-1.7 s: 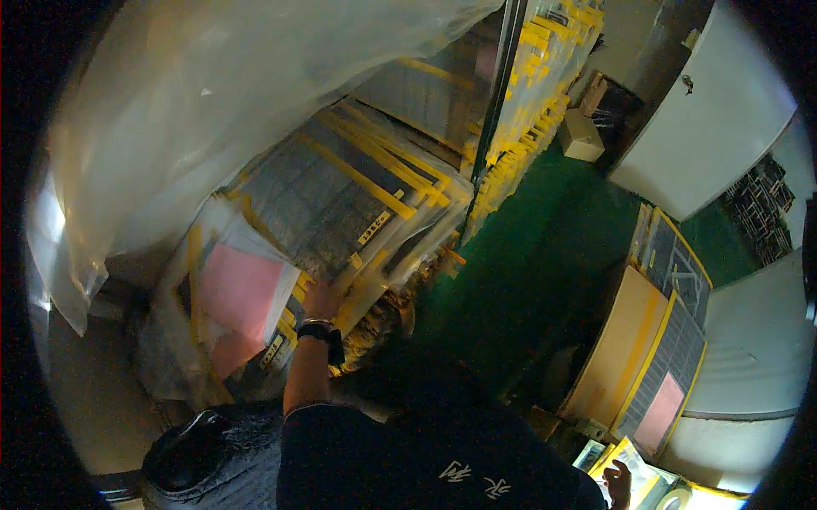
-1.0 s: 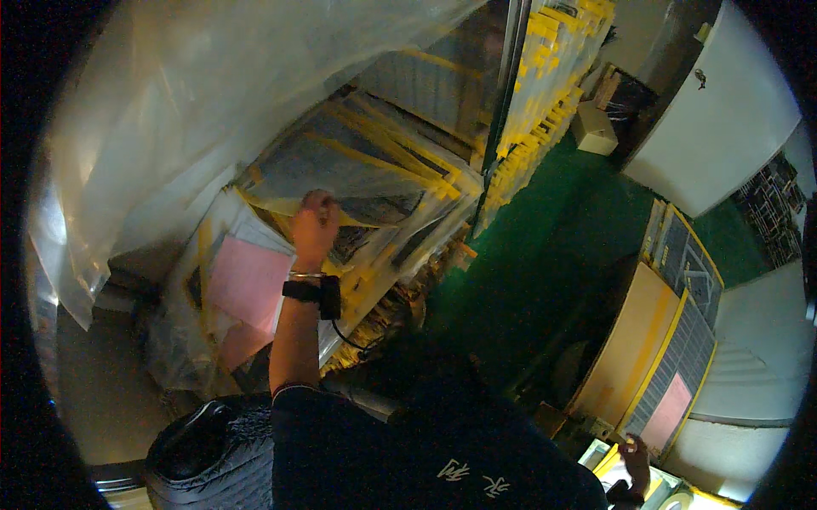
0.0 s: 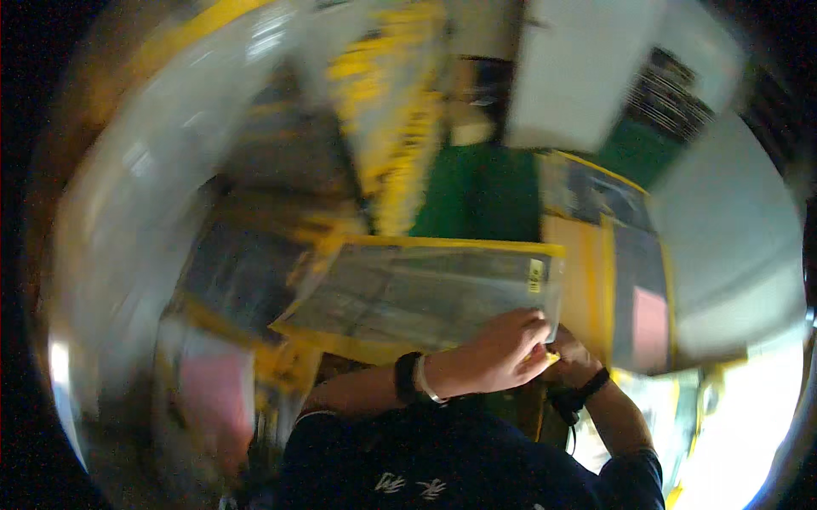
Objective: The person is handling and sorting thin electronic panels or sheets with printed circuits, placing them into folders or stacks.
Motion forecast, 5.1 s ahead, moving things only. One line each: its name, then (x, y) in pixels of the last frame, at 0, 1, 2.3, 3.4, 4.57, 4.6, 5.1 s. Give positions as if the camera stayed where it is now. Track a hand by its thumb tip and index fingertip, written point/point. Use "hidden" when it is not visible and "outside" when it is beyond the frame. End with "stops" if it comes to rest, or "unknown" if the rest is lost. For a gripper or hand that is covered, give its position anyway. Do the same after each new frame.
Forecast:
clear plastic sleeve with yellow taped edges: (421, 296) (654, 482) (647, 441) (593, 234) (212, 364) (201, 376) (198, 402)
dark printed circuit film sheet: (421, 296) (631, 456) (631, 433) (592, 465) hidden hidden hidden
left hand: (542, 353)/(540, 343) (580, 489)/(578, 483) (624, 376)/(597, 380) (571, 141)/(571, 141) (163, 363)/(164, 368) (149, 378)/(151, 383) (171, 428)/(162, 432)
right hand: (537, 351)/(527, 335) outside (580, 508)/(584, 504) outside (594, 291)/(589, 278) (592, 283)/(586, 272) (547, 279)/(540, 266)

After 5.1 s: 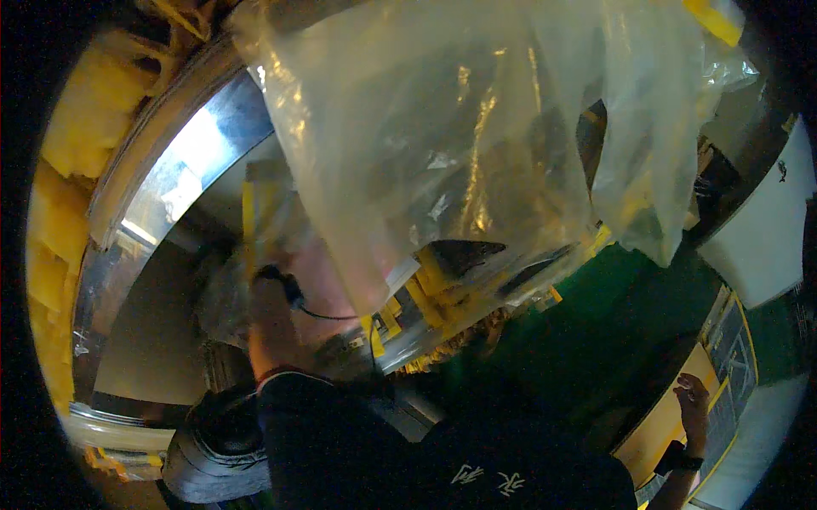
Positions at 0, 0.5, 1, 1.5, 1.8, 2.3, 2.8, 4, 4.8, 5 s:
clear plastic sleeve with yellow taped edges: (313, 261) (310, 308) (300, 277) (300, 277) (300, 277) (300, 277) (300, 277) hidden hidden hidden
pink paper sheet: (342, 274) (342, 274) (342, 274) (339, 259) (355, 251) (347, 255) (347, 246) hidden hidden hidden
left hand: (257, 258)/(244, 254) (373, 310)/(345, 298) (354, 281)/(346, 262) (370, 279)/(362, 255) (385, 265)/(374, 258) (335, 256)/(331, 247) (352, 268)/(349, 262) (615, 359)/(624, 342) outside outside
right hand: (680, 393)/(683, 379) (672, 402)/(674, 388) (662, 419)/(666, 405) (658, 423)/(662, 409) (660, 430)/(664, 417) (658, 425)/(662, 412) (658, 429)/(663, 416) (633, 501)/(645, 489) outside outside

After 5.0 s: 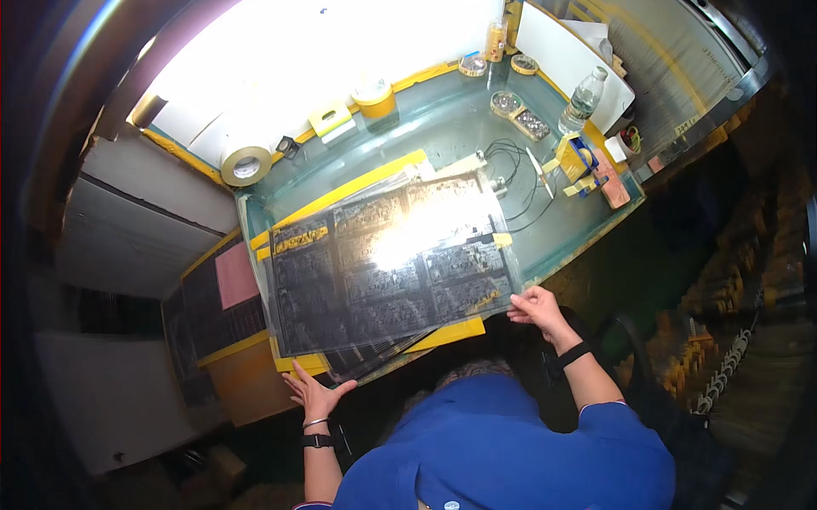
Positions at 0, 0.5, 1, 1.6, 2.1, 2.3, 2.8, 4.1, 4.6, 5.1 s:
dark printed circuit film sheet: (387, 265) (359, 280) (361, 256) (366, 234) stops
left hand: (357, 388)/(293, 363) (349, 390)/(295, 369) (367, 365)/(316, 345) (365, 350)/(324, 336) (331, 355)/(331, 355) (350, 362)/(338, 358) (352, 361)/(342, 358) (353, 358)/(349, 353) (309, 389)/(305, 382) unknown
right hand: (513, 297)/(519, 301) (503, 315)/(505, 317) (510, 265)/(506, 258) (499, 234)/(493, 223) unknown

